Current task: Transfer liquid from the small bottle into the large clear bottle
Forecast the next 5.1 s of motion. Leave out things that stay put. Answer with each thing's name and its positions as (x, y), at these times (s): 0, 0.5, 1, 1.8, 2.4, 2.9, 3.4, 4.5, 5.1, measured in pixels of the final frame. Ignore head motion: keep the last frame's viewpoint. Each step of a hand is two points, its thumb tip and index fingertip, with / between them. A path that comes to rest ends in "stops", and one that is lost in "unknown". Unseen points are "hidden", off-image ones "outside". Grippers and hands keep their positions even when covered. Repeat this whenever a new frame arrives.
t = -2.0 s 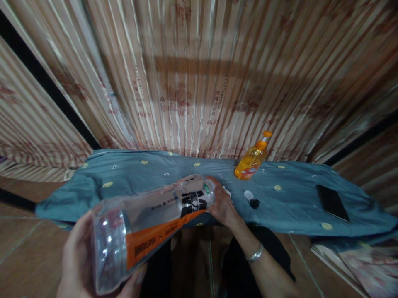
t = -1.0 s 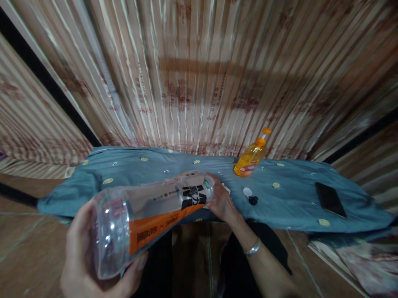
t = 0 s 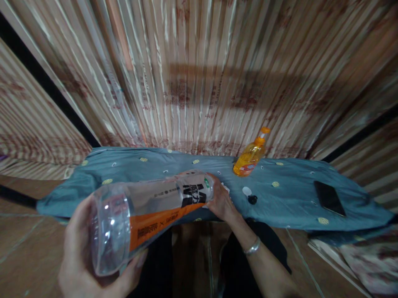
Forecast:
large clear bottle with orange label: (152, 210) (152, 209) (152, 207) (151, 205) (151, 204) (151, 201) (150, 200) stops
left hand: (142, 242)/(88, 200) (144, 238)/(92, 193) (137, 238)/(91, 189) (145, 236)/(91, 185) (147, 234)/(95, 183) (147, 232)/(95, 178) (146, 232)/(94, 177) (148, 233)/(95, 174) (150, 231)/(98, 171)

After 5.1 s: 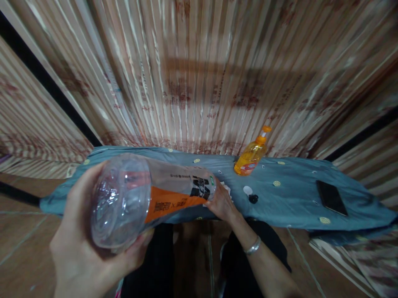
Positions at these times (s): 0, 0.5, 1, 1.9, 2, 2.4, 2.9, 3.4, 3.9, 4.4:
large clear bottle with orange label: (152, 192) (152, 195) (156, 204) (167, 201) (167, 199) (171, 190) (165, 195) (166, 195) (171, 199) (172, 198)
left hand: (152, 225)/(101, 165) (144, 223)/(97, 172) (130, 232)/(119, 206) (148, 217)/(151, 208) (148, 215)/(152, 207) (154, 205)/(158, 199) (149, 209)/(155, 203) (146, 208)/(153, 202) (150, 207)/(157, 201) (151, 208)/(157, 202)
right hand: (203, 196)/(202, 175) (204, 196)/(202, 174) (203, 192)/(204, 172) (210, 177)/(218, 163) (210, 177)/(220, 161) (209, 177)/(220, 163) (216, 182)/(218, 167) (212, 185)/(222, 163) (242, 182)/(250, 170) (239, 186)/(241, 182)

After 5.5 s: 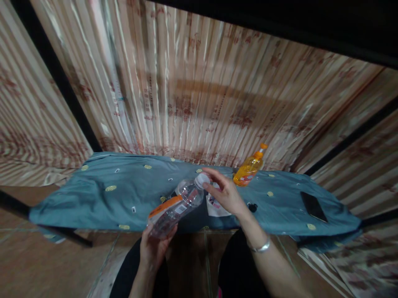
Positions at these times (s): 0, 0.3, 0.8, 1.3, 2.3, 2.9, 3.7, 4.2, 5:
large clear bottle with orange label: (175, 209) (178, 210) (177, 210) (173, 207) (164, 171) (156, 167) stops
white bottle cap: (203, 180) (205, 186) (205, 183) (198, 177) (171, 151) (165, 149) (157, 147) stops
small black cap: (252, 207) (252, 207) (252, 207) (252, 207) (252, 207) (252, 207) (252, 207) (253, 206) (232, 175)
left hand: (152, 221)/(157, 215) (151, 223)/(155, 214) (153, 222)/(156, 213) (152, 221)/(154, 213) (155, 215)/(163, 212) (157, 221)/(164, 214) (195, 195)/(191, 188) (213, 188)/(211, 182) (217, 192)/(216, 187)
right hand: (201, 184)/(198, 171) (208, 192)/(198, 183) (202, 186)/(203, 187) (198, 181)/(199, 181) (168, 158)/(168, 152) (151, 155)/(150, 145) (258, 183)/(255, 190) (251, 210)/(248, 199) (233, 179)/(225, 172)

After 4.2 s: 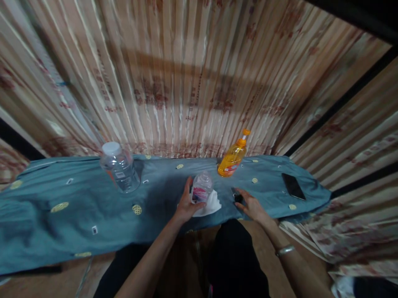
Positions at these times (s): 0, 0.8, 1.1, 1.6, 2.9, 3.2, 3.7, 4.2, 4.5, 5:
small black cap: (238, 198) (212, 173) (207, 176) (207, 177) (206, 179) (205, 179) (207, 179) (205, 179) (205, 180) hidden
left hand: (194, 187)/(192, 180) (199, 191)/(198, 185) (204, 194)/(201, 186) stops
right hand: (237, 202)/(233, 191) (213, 177)/(204, 170) (209, 179)/(201, 178) (206, 182)/(206, 180) (205, 183)/(202, 177) (204, 183)/(201, 178) (204, 185)/(199, 177) (201, 184)/(201, 176) (200, 184)/(201, 176) (198, 182)/(198, 172)

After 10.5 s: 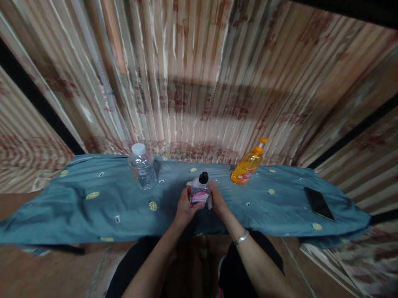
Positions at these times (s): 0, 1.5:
white tissue: (208, 199) (198, 179)
left hand: (198, 195)/(193, 188) (205, 206)/(200, 192)
right hand: (211, 177)/(199, 184) (212, 183)/(205, 174)

